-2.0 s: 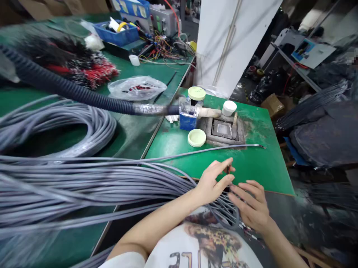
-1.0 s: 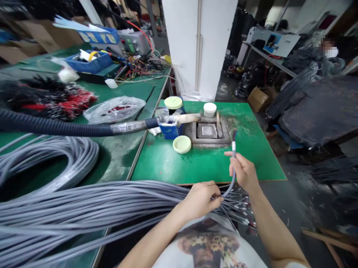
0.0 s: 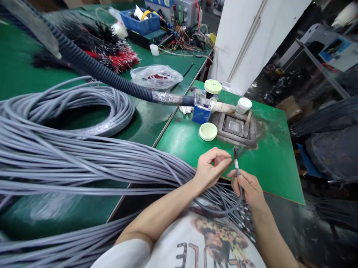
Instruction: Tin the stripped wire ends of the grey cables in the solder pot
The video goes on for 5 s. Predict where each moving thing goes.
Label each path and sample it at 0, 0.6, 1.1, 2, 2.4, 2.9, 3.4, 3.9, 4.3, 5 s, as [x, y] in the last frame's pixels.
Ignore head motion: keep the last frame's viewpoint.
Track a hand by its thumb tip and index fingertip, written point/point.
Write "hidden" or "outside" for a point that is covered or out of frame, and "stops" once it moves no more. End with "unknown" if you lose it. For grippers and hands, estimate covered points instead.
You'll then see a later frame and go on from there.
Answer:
grey cable with stripped wire ends: [241, 195] [237, 195] [236, 194] [238, 183] [230, 178] [232, 160] [232, 155] [243, 152] [241, 151] [230, 154]
left hand: [231, 158]/[230, 158] [229, 154]/[230, 152] [232, 156]/[230, 153] [233, 160]/[229, 163] [224, 156]/[223, 158] [218, 162]/[220, 162] [219, 164]/[220, 164] [217, 160]/[218, 162] stops
right hand: [238, 176]/[228, 175] [234, 175]/[225, 177] [233, 175]/[224, 178] [236, 164]/[232, 155] [228, 157]/[227, 157] [217, 127]/[218, 132] [212, 128]/[213, 132] [239, 122]/[241, 127] [240, 125]/[240, 128] [212, 126]/[215, 131]

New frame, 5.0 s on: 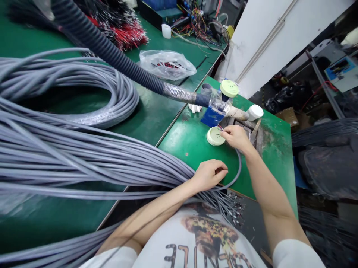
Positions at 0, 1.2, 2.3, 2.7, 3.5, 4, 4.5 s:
grey cable with stripped wire ends: [240, 167] [244, 163] [258, 210] [247, 208] [234, 214] stops
left hand: [226, 171]/[227, 173] [226, 171]/[228, 173] [246, 172]/[246, 166] [245, 181]/[243, 183] [239, 191]/[239, 191] [242, 198]/[241, 199] [242, 199]/[239, 200]
right hand: [223, 133]/[225, 138] [247, 133]/[247, 137] [258, 181]/[254, 165] [255, 186]/[249, 175] [269, 170]/[265, 170] [241, 178]/[239, 177] [260, 161]/[262, 170]

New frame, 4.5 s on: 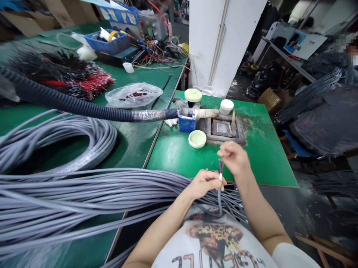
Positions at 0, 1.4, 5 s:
grey cable with stripped wire ends: [220, 199] [215, 193] [204, 148]
left hand: [223, 184]/[225, 186] [212, 174]/[217, 175] unknown
right hand: [228, 146]/[233, 152] [215, 158]/[217, 160] [227, 113]/[227, 117]

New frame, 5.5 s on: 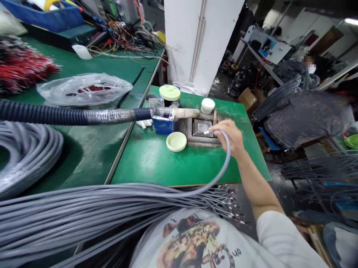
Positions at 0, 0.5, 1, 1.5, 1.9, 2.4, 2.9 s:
grey cable with stripped wire ends: [227, 159] [225, 197] [217, 205] [208, 201] [205, 201] [202, 201] [202, 202]
right hand: [214, 133]/[209, 129] [218, 190]/[217, 188] [213, 201]/[210, 201] [213, 192]/[205, 191] [208, 195]/[201, 189] [205, 196]/[198, 190] [203, 201]/[197, 192]

